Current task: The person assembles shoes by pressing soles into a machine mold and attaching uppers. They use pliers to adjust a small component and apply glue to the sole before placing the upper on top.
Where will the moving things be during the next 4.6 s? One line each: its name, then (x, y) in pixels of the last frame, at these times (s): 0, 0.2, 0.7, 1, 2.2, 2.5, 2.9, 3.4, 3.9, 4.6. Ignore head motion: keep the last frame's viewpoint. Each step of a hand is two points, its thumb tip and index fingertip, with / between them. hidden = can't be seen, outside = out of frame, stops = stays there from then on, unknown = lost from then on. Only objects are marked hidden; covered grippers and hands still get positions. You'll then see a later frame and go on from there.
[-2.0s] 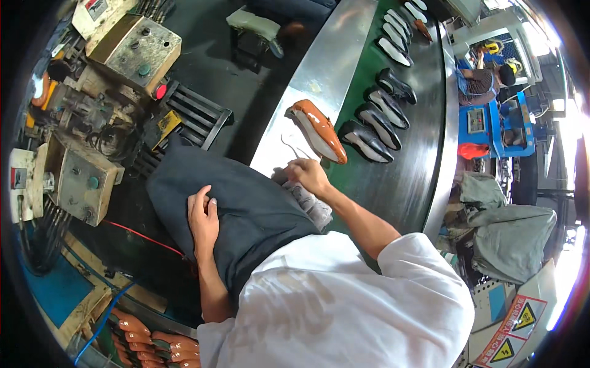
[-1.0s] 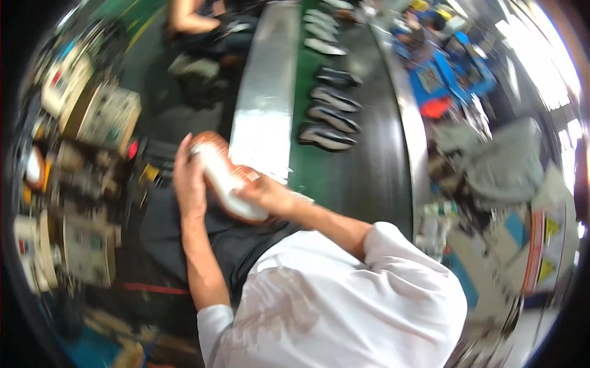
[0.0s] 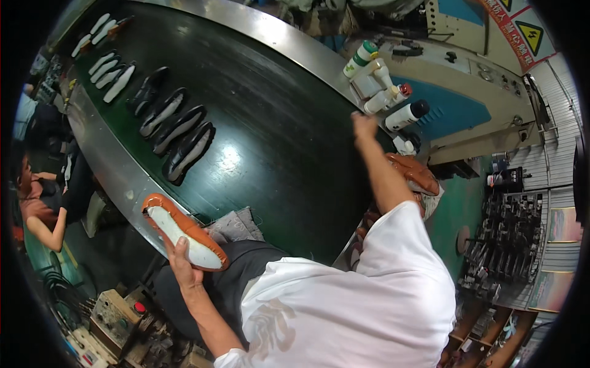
brown leather shoe with white insole: (184, 234) (170, 238) (154, 276) (165, 264) (171, 236) (145, 195) (155, 212) stops
translucent plastic glue bottle: (379, 101) (379, 101) (372, 99) (309, 88) (130, 195) (125, 206) (135, 249) (159, 277) (169, 264) (169, 255)
cream bottle cap: (393, 92) (393, 92) (377, 90) (311, 90) (110, 202) (101, 213) (98, 262) (128, 304) (147, 287) (131, 288)
left hand: (181, 241)/(167, 221) (167, 243)/(161, 227) (148, 277)/(152, 267) (159, 270)/(158, 256) (166, 225)/(152, 219) (157, 220)/(145, 211) (121, 266)/(107, 241) (158, 289)/(140, 282) (170, 278)/(155, 274) (138, 289)/(139, 270)
right hand: (349, 114)/(357, 115) (382, 105)/(397, 111) (366, 99)/(382, 94) (308, 100)/(318, 80) (142, 209)/(121, 183) (134, 223)/(113, 197) (144, 262)/(118, 244) (172, 283)/(147, 276) (179, 270)/(159, 263) (180, 262)/(154, 245)

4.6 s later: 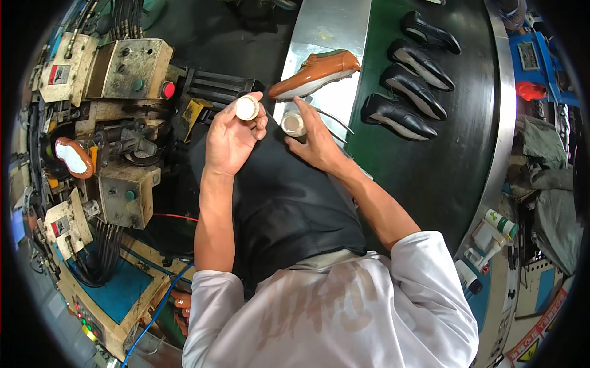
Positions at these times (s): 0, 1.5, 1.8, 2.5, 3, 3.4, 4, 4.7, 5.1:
metal lasting pliers: (328, 121) (240, 167) (236, 168) (255, 150) (230, 173) (224, 173) (232, 168) stops
cream bottle cap: (247, 108) (202, 143) (204, 143) (202, 135) (196, 145) stops
left hand: (230, 105)/(258, 94) (189, 163)/(191, 123) (195, 165)/(192, 126) (194, 151)/(194, 123) (195, 166)/(183, 136) (196, 168)/(182, 147) (197, 166)/(185, 144) (193, 163)/(186, 138) (182, 160)/(185, 134)
right hand: (290, 141)/(297, 98) (243, 194)/(242, 196) (237, 193)/(238, 197) (239, 176)/(244, 186) (228, 193)/(231, 206) (225, 192)/(222, 205) (229, 185)/(229, 195) (228, 189)/(244, 205) (232, 186)/(252, 196)

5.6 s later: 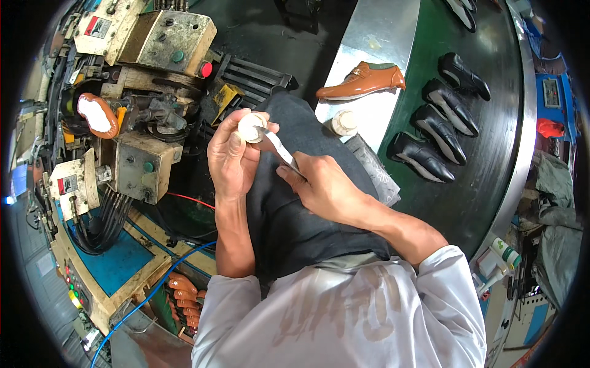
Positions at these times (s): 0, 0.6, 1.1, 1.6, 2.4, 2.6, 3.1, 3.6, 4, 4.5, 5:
metal lasting pliers: (283, 152) (366, 135) (452, 163) (423, 234) (344, 170) (304, 167) (296, 167) (329, 146) (296, 172) (290, 171) (320, 151)
cream bottle cap: (252, 128) (236, 124) (254, 118) (261, 99) (281, 118) (265, 131) (269, 135) (256, 133) (263, 140) (265, 143) (249, 138)
left hand: (237, 139)/(247, 110) (225, 130)/(233, 107) (235, 132)/(245, 96) (245, 106)/(259, 81) (267, 135)/(269, 101) (259, 150)/(254, 118) (258, 154)/(255, 125) (247, 143)/(241, 122) (256, 160)/(247, 140) (255, 160)/(254, 150) (231, 146)/(231, 123)
right hand: (283, 174)/(300, 182) (339, 153)/(328, 156) (440, 168)/(434, 166) (416, 246)/(425, 242) (342, 199)/(326, 200) (302, 197)/(291, 206) (291, 192)/(285, 213) (313, 175)/(320, 191) (294, 198)/(286, 221) (287, 192)/(282, 221) (308, 173)/(306, 195)

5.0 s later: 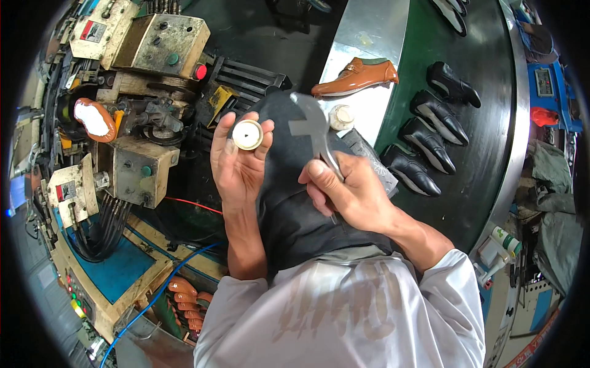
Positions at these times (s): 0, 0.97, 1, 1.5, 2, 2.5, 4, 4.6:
metal lasting pliers: (319, 143) (295, 161) (301, 154) (290, 163) (289, 160) (312, 145) (403, 256) (451, 134)
cream bottle cap: (247, 134) (249, 130) (247, 130) (258, 133) (263, 134) (259, 132) (250, 101) (252, 112)
left hand: (230, 143)/(229, 120) (239, 147)/(239, 123) (236, 145)/(236, 122) (245, 144)/(248, 119) (247, 146)/(251, 118) (244, 142)/(249, 119) (234, 108)/(251, 88) (234, 119)/(247, 96)
right hand: (308, 164)/(307, 187) (282, 182)/(286, 202) (286, 177)/(290, 199) (287, 184)/(290, 207) (287, 181)/(288, 203) (306, 163)/(306, 191) (392, 257)/(388, 258) (446, 157)/(450, 147)

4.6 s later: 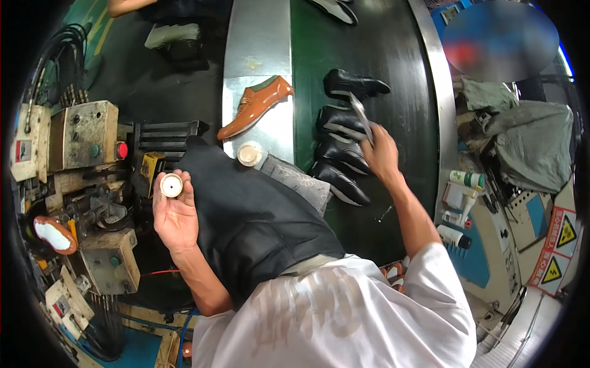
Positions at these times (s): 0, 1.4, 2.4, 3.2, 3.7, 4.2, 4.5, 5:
brown leather shoe with white insole: (255, 107) (255, 107) (255, 107) (263, 98) (269, 149) (262, 157) (261, 157) (257, 161)
metal lasting pliers: (362, 120) (264, 78) stops
translucent plastic glue bottle: (250, 155) (240, 153) (241, 165) (331, 137) (326, 88) (306, 73) (302, 66) (293, 70)
cream bottle cap: (171, 185) (208, 165) (226, 173) (336, 109) (299, 80) (249, 95) (240, 97) (238, 94)
left hand: (160, 198)/(162, 173) (218, 169)/(213, 150) (235, 181)/(221, 153) (257, 127)/(247, 95) (270, 150)/(273, 137) (268, 159)/(268, 137) (266, 159)/(266, 137) (262, 165)/(264, 140)
right hand: (367, 141)/(368, 130) (241, 169)/(237, 135) (244, 183)/(237, 145) (323, 154)/(333, 122) (333, 103)/(325, 71) (325, 83)/(298, 56) (325, 71)/(290, 49) (315, 78)/(293, 48)

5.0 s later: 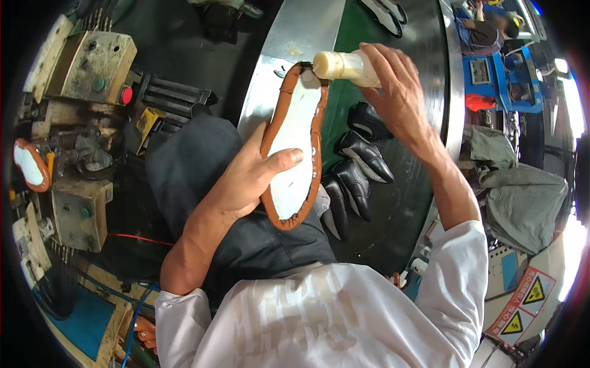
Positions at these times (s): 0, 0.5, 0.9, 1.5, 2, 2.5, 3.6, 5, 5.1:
brown leather shoe with white insole: (294, 145) (351, 169) (372, 169) (350, 140) (324, 159) (293, 175) (254, 169) (246, 198) (246, 198)
translucent plastic glue bottle: (363, 68) (415, 142) (439, 207) (446, 218) stops
cream bottle cap: (326, 65) (458, 147) (457, 213) (461, 224) stops
left hand: (301, 152)/(303, 126) (335, 171)/(328, 149) (363, 166)/(345, 156) (340, 139)/(323, 137) (314, 170)/(303, 144) (292, 191)/(282, 149) (262, 191)/(237, 149) (253, 212)/(234, 169) (253, 211)/(234, 169)
right hand: (368, 84)/(363, 47) (390, 140)/(412, 123) (437, 204)/(441, 208) (423, 208)/(422, 209) (367, 185)/(372, 152) (310, 143)/(297, 104) (265, 177)/(257, 112) (271, 173)/(245, 140) (272, 168)/(246, 135)

